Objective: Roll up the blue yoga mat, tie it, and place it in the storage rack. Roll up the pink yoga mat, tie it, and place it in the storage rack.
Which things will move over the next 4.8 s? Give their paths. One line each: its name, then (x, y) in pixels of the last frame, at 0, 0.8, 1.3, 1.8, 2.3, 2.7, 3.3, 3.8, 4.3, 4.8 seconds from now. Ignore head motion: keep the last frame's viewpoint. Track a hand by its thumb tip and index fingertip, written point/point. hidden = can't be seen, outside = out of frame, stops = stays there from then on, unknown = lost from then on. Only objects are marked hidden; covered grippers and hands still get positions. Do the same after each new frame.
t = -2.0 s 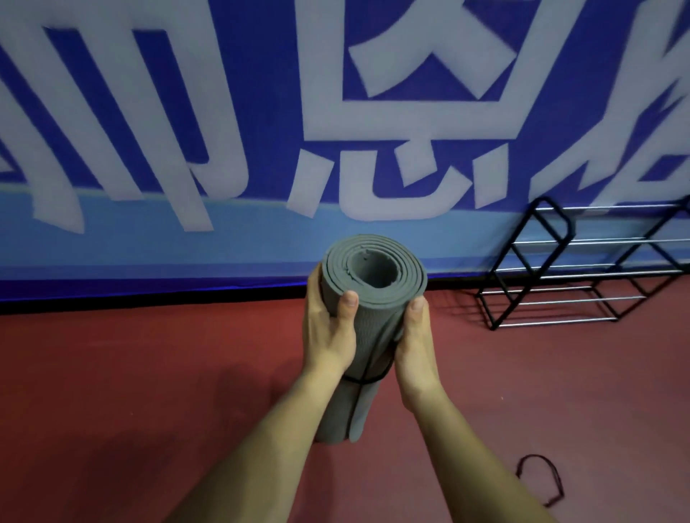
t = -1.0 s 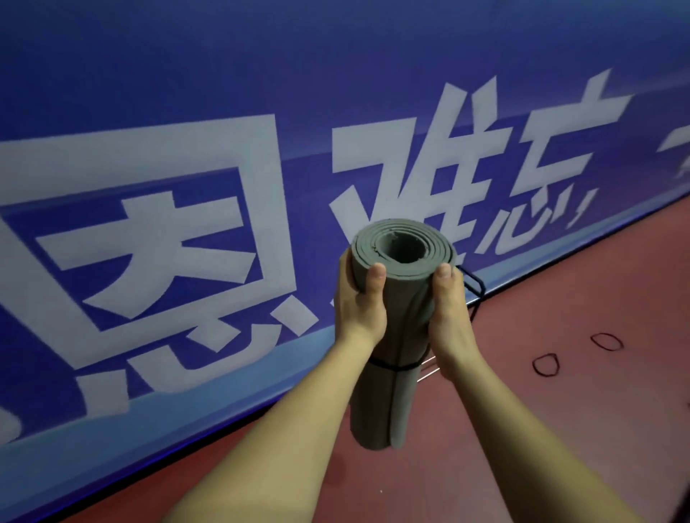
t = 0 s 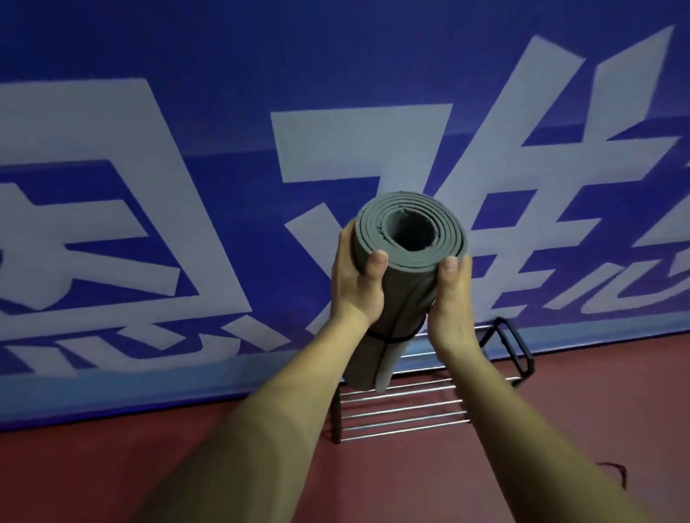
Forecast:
rolled gray-blue yoga mat: (399, 293) (369, 327) (364, 348) (356, 353) (356, 351) (357, 347) (324, 371) hidden hidden hidden
left hand: (383, 239)/(370, 220) (354, 302)/(351, 294) (348, 341)/(338, 339) (340, 348)/(334, 343) (342, 346)/(336, 335) (344, 331)/(332, 323) (202, 424)/(193, 422) outside unknown
right hand: (446, 251)/(438, 240) (378, 304)/(383, 296) (364, 341)/(368, 335) (360, 347)/(362, 339) (362, 340)/(362, 336) (363, 334)/(370, 320) (204, 399)/(202, 375) outside unknown

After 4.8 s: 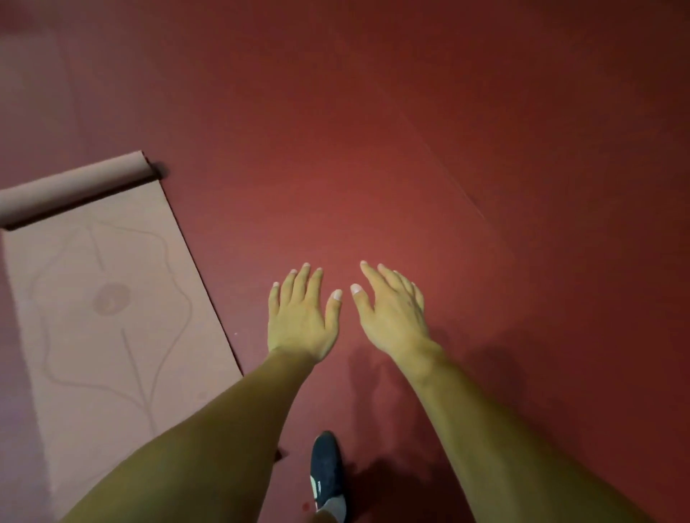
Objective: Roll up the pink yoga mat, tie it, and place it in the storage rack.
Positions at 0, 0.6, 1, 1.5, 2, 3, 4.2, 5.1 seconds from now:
left hand: (334, 291)/(316, 265) (235, 144)/(217, 143) (167, 40)/(149, 54) outside outside outside outside/(29, 68) outside/(3, 72)
right hand: (358, 285)/(364, 259) (254, 137)/(255, 127) (184, 45)/(183, 39) outside outside outside (5, 51)/(9, 71) outside

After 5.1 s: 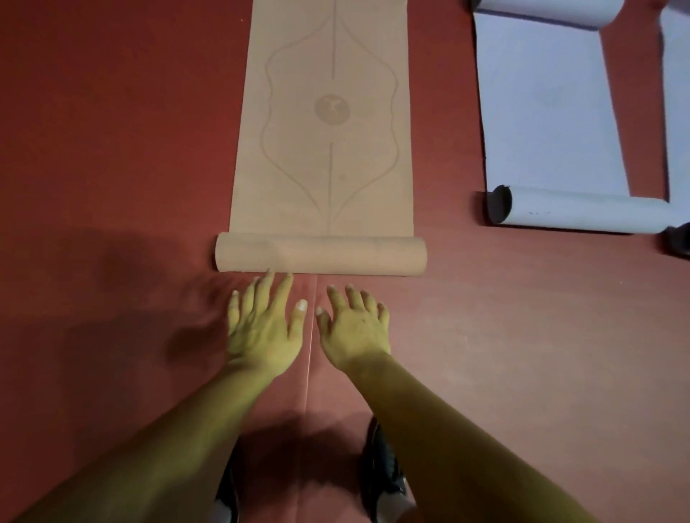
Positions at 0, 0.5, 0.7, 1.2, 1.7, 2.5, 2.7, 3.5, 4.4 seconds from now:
pink yoga mat: (329, 140) (328, 161) (328, 156) (326, 185) (328, 202) (326, 230) (327, 233) (327, 245) (327, 247)
left hand: (300, 302)/(286, 276) (316, 269)/(309, 248) (319, 259)/(312, 238) (315, 297)/(307, 289) (305, 328)/(302, 318) (302, 366)/(299, 353) (303, 375)/(300, 360) (307, 387)/(306, 372) (305, 375)/(301, 367)
right hand: (322, 307)/(332, 282) (330, 269)/(334, 253) (328, 263)/(335, 243) (325, 301)/(335, 283) (318, 337)/(331, 319) (322, 373)/(324, 351) (320, 376)/(326, 361) (323, 388)/(329, 382) (322, 373)/(326, 367)

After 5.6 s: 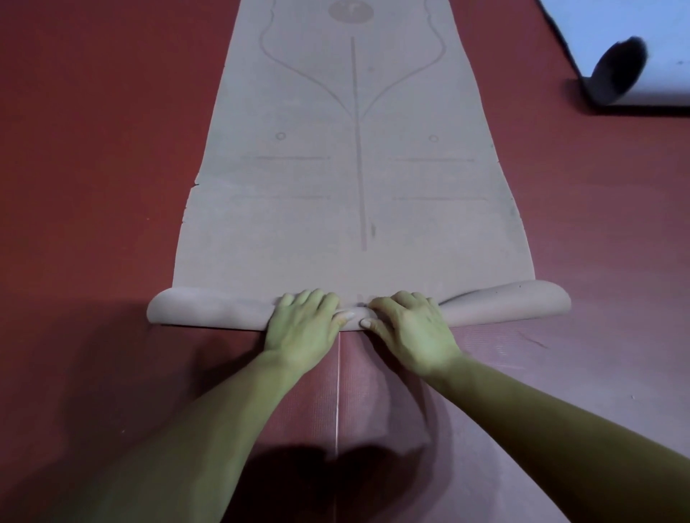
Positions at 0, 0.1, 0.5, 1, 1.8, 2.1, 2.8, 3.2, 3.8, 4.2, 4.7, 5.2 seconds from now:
pink yoga mat: (356, 173) (356, 172) (356, 175) (357, 168) (358, 163) (357, 161) (357, 155) (357, 153) (356, 151) (356, 148) stops
left hand: (344, 307)/(326, 308) (343, 305)/(325, 306) (344, 314)/(327, 310) (347, 308)/(324, 307) (351, 310)/(342, 298) (352, 304)/(342, 293) (352, 292)/(344, 280) (345, 285)/(345, 275) (344, 273)/(344, 264) (346, 271)/(345, 258) (347, 263)/(346, 250) (350, 258)/(347, 243)
right hand: (366, 316)/(372, 306) (366, 315)/(374, 306) (372, 326)/(391, 321) (371, 314)/(376, 306) (366, 307)/(371, 293) (363, 317)/(370, 297) (367, 295)/(367, 281) (368, 288)/(370, 271) (365, 283)/(367, 266) (366, 272)/(369, 257) (371, 264)/(376, 249) (376, 263)/(382, 246)

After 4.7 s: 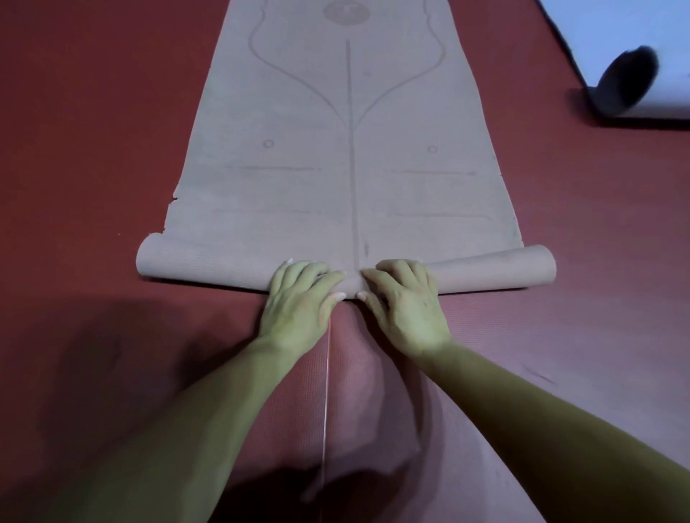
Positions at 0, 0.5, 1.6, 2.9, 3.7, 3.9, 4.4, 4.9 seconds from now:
pink yoga mat: (346, 159) (347, 156) (339, 120) (353, 105) (352, 99) (352, 97) (355, 95) (358, 82)
left hand: (338, 289)/(337, 272) (341, 282)/(339, 264) (339, 261)/(336, 243) (346, 236)/(338, 222) (351, 214)/(343, 203) (355, 224)/(342, 207) (353, 207)/(344, 190) (352, 193)/(340, 178)
right hand: (364, 290)/(370, 272) (370, 287)/(376, 268) (365, 273)/(371, 256) (361, 238)/(367, 219) (374, 234)/(378, 209) (375, 227)/(377, 209) (375, 211)/(382, 193) (375, 194)/(378, 181)

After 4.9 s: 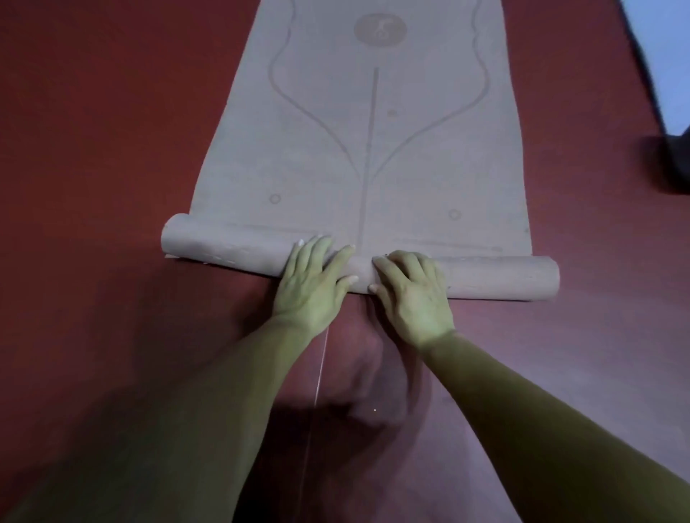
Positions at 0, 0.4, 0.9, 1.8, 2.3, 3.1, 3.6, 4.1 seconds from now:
pink yoga mat: (368, 154) (367, 137) (364, 124) (360, 108) (363, 100) (367, 92) (367, 90) (366, 82)
left hand: (351, 277)/(342, 253) (347, 267)/(346, 245) (352, 258)/(351, 236) (352, 229)/(349, 211) (361, 215)/(353, 201) (362, 196)/(359, 182) (363, 195)/(358, 177) (363, 183)/(360, 165)
right hand: (375, 281)/(381, 262) (372, 277)/(381, 250) (369, 258)/(380, 235) (373, 239)/(383, 220) (373, 225)/(388, 204) (377, 213)/(388, 191) (376, 209)/(393, 183) (377, 198)/(398, 168)

